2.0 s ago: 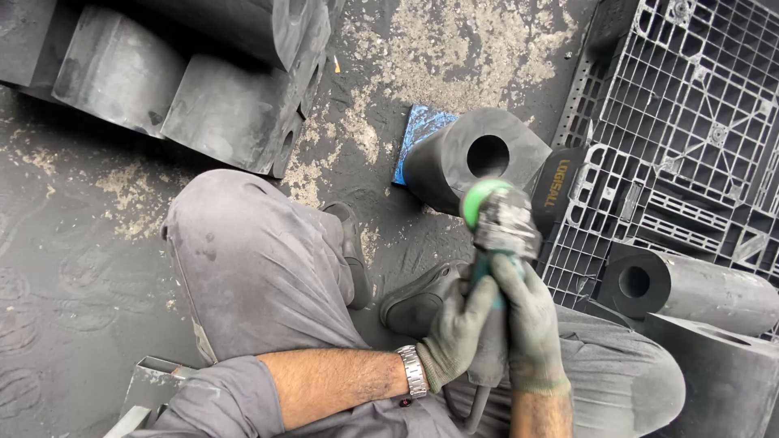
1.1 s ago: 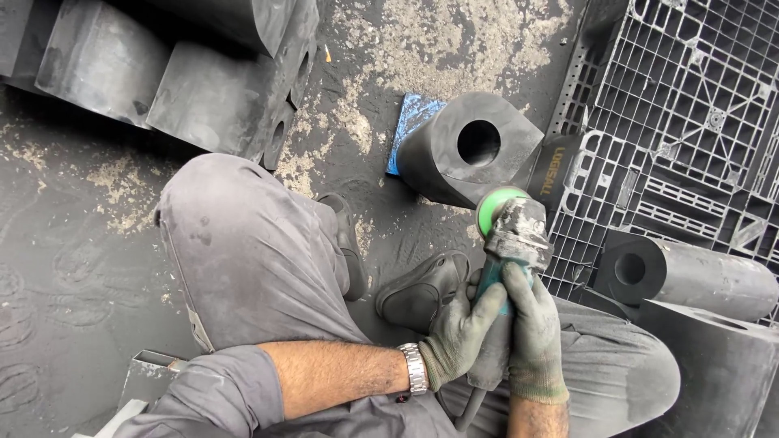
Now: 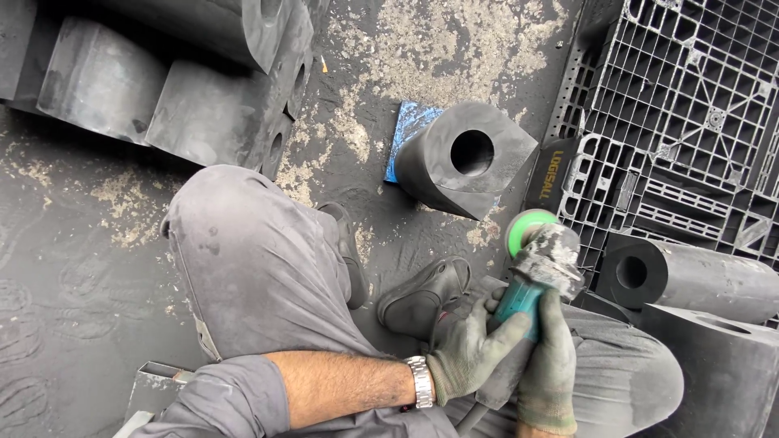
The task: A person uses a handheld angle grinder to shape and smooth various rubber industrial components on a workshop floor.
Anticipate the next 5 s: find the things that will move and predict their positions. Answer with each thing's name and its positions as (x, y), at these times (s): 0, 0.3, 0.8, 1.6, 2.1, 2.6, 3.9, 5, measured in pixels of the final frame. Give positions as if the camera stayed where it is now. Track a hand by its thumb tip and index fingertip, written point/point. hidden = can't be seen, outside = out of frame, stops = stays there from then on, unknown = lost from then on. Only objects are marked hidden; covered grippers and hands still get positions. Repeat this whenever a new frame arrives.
teal angle grinder with green disc: (525, 296) (506, 291) (505, 281) (505, 268) (501, 263) (487, 256) (508, 269) (480, 250)
left hand: (523, 320)/(503, 305) (504, 315)/(490, 315) (501, 302)/(495, 303) (499, 283)/(498, 287) (491, 283)/(491, 285) (480, 277)/(485, 282) (502, 288)/(506, 285) (471, 269)/(485, 264)
right hand: (557, 295)/(514, 288) (529, 288)/(499, 290) (522, 277)/(497, 277) (520, 259)/(496, 260) (508, 257)/(489, 254) (496, 252)/(480, 251) (523, 262)/(497, 265) (485, 244)/(472, 247)

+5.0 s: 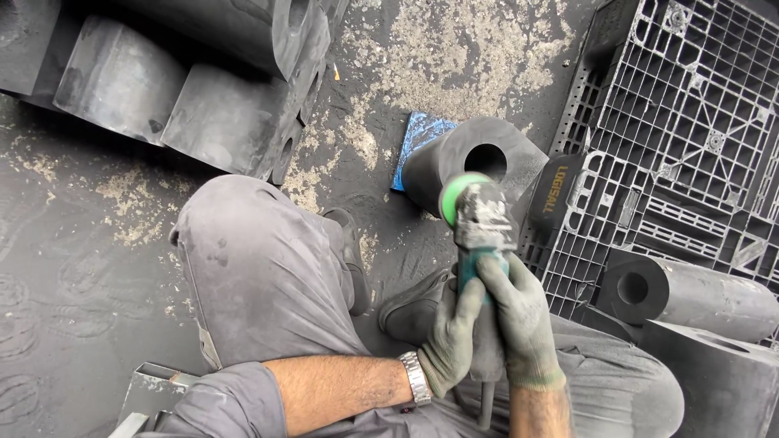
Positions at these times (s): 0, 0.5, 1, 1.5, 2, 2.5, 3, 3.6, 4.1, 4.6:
teal angle grinder with green disc: (482, 264) (479, 258) (487, 244) (481, 232) (477, 218) (541, 289) (554, 278) (546, 275) (530, 287) (529, 273)
left hand: (473, 283)/(486, 277) (468, 280)/(480, 279) (478, 262)/(486, 266) (469, 244)/(483, 250) (465, 235)/(477, 242) (539, 348)/(522, 329) (551, 350)/(538, 342) (540, 339)/(535, 342) (535, 356)/(530, 357) (529, 342)/(528, 345)
right hand: (488, 259)/(473, 260) (483, 254)/(468, 253) (495, 238)/(478, 236) (487, 223)/(471, 227) (484, 210)/(467, 216) (553, 286)/(533, 279) (533, 288)/(546, 275) (526, 290)/(541, 278) (509, 307)/(525, 286) (505, 291)/(521, 270)

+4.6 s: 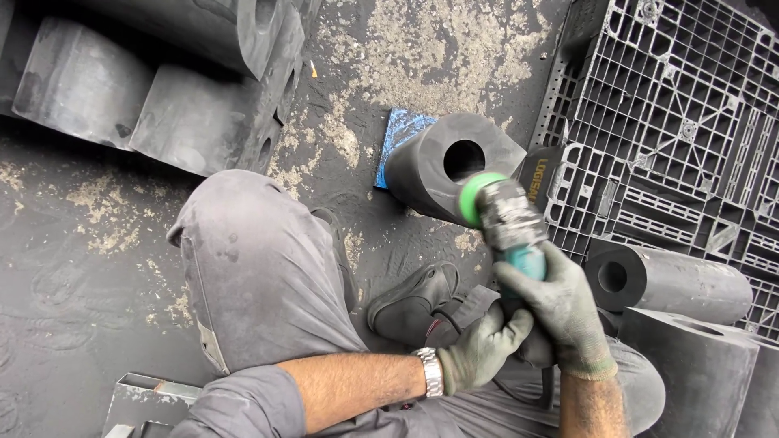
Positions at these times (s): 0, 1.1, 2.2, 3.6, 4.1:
teal angle grinder with green disc: (520, 254) (518, 263) (520, 242) (499, 271) (501, 276)
left hand: (522, 321)/(521, 325) (522, 334)/(521, 327) (514, 278)/(511, 287) (492, 310)/(498, 314) (495, 317)/(500, 320)
right hand: (500, 270)/(514, 251) (499, 280)/(513, 257) (517, 245)/(511, 242) (491, 279)/(490, 268) (494, 284)/(493, 270)

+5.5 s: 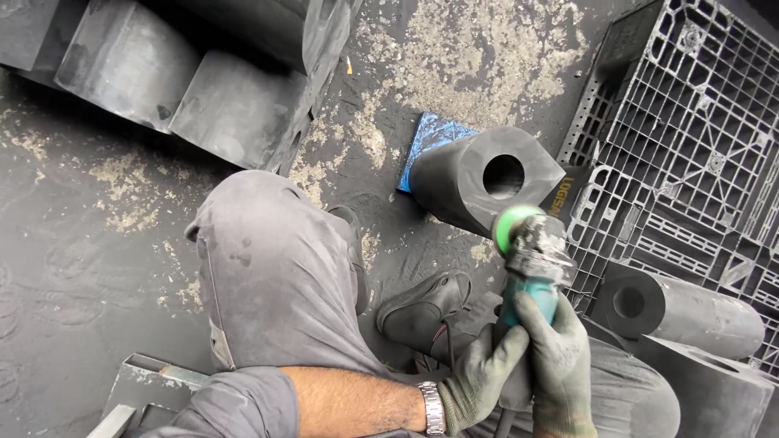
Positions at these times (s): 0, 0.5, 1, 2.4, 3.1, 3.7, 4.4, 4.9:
teal angle grinder with green disc: (527, 293) (568, 322) (521, 310) (516, 321) (513, 315) (506, 301) (520, 306) (517, 301)
left hand: (520, 332)/(517, 337) (558, 368)/(526, 362) (519, 347)/(510, 348) (509, 362)/(493, 347) (506, 353)/(495, 351) (501, 338)/(504, 337) (512, 343)/(508, 345) (511, 339)/(508, 340)
right hand: (524, 296)/(520, 287) (595, 330)/(554, 315) (544, 308)/(508, 297) (541, 323)/(502, 309) (534, 312)/(499, 301) (518, 300)/(493, 292) (540, 303)/(507, 290) (538, 297)/(507, 282)

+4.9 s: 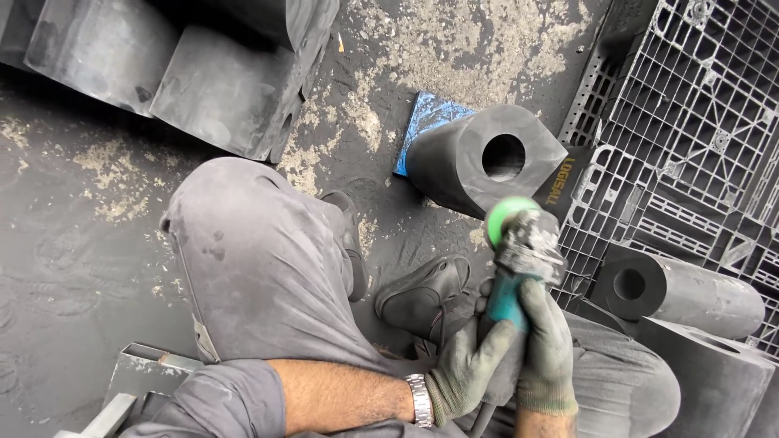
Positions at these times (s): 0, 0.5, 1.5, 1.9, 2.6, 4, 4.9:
teal angle grinder with green disc: (514, 287) (499, 278) (491, 267) (494, 261) (550, 293) (543, 277) (592, 242)
left hand: (507, 326)/(504, 327) (494, 315)/(501, 323) (485, 307)/(486, 298) (487, 298)/(499, 295) (543, 327)/(538, 315) (566, 365)/(559, 327) (586, 367)/(578, 305)
right hand: (535, 283)/(503, 268) (512, 274)/(482, 271) (503, 261)/(477, 256) (503, 254)/(480, 253) (581, 295)/(540, 272) (538, 287)/(530, 273) (562, 266)/(597, 242)

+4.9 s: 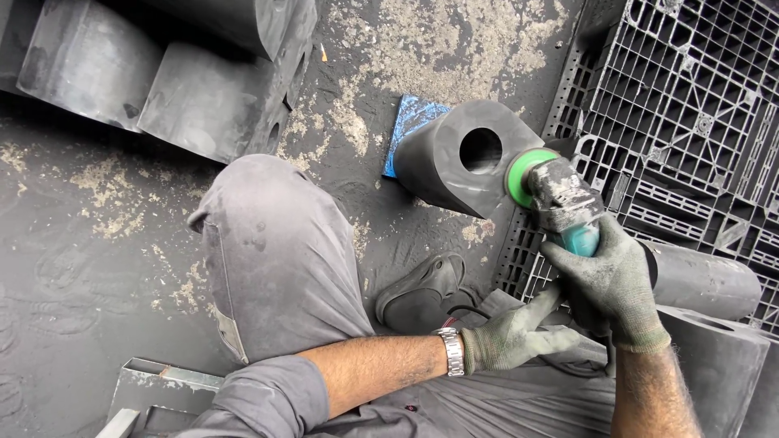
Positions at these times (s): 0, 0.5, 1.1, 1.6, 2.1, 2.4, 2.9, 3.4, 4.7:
teal angle grinder with green disc: (571, 226) (548, 245) (558, 233) (539, 242) (523, 240) (533, 240) (523, 230) (528, 225) (517, 215)
left hand: (575, 339)/(564, 286) (566, 357)/(567, 294) (561, 354)/(556, 293) (561, 361)/(553, 301) (558, 361)/(544, 299) (562, 362)/(549, 304) (562, 349)/(557, 294) (562, 339)/(562, 297) (549, 333)/(552, 305)
right hand: (546, 250)/(576, 226) (530, 270)/(556, 224) (532, 258)/(560, 230) (518, 272)/(545, 228) (503, 270)/(528, 229) (517, 271)/(534, 229) (508, 264)/(525, 223) (508, 256)/(529, 215) (499, 248)/(522, 212)

